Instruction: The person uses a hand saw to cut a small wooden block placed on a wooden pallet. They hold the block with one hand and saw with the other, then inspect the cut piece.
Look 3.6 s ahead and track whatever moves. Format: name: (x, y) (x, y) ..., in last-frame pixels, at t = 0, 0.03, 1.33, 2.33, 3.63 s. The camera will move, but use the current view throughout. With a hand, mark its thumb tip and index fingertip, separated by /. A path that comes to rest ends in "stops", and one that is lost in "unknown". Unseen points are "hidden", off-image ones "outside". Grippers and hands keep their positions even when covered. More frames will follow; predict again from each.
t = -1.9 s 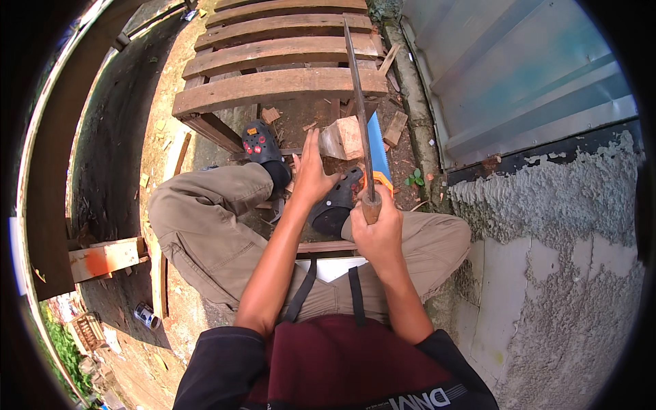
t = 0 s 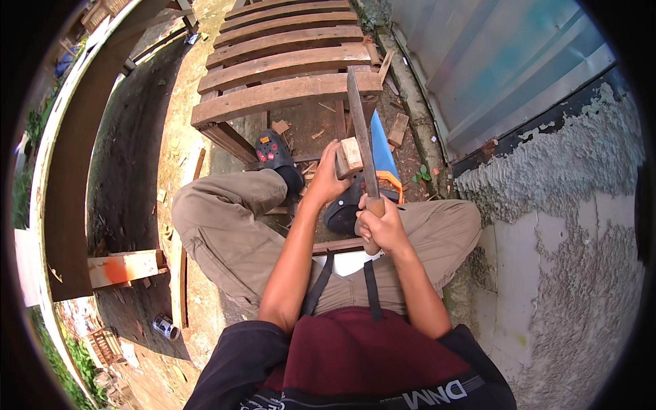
machete with wooden handle: (364, 149) (364, 148) (354, 145) (353, 142) (325, 123)
small wooden block: (348, 157) (349, 157) (343, 158) (336, 160) (307, 168)
left hand: (351, 176)/(339, 143) (350, 176)/(337, 143) (338, 156)/(332, 151) (331, 160)/(327, 155) (305, 164)/(302, 159)
right hand: (360, 215)/(360, 207) (362, 214)/(364, 204) (353, 217)/(356, 211) (352, 219)/(355, 213) (345, 217)/(346, 210)

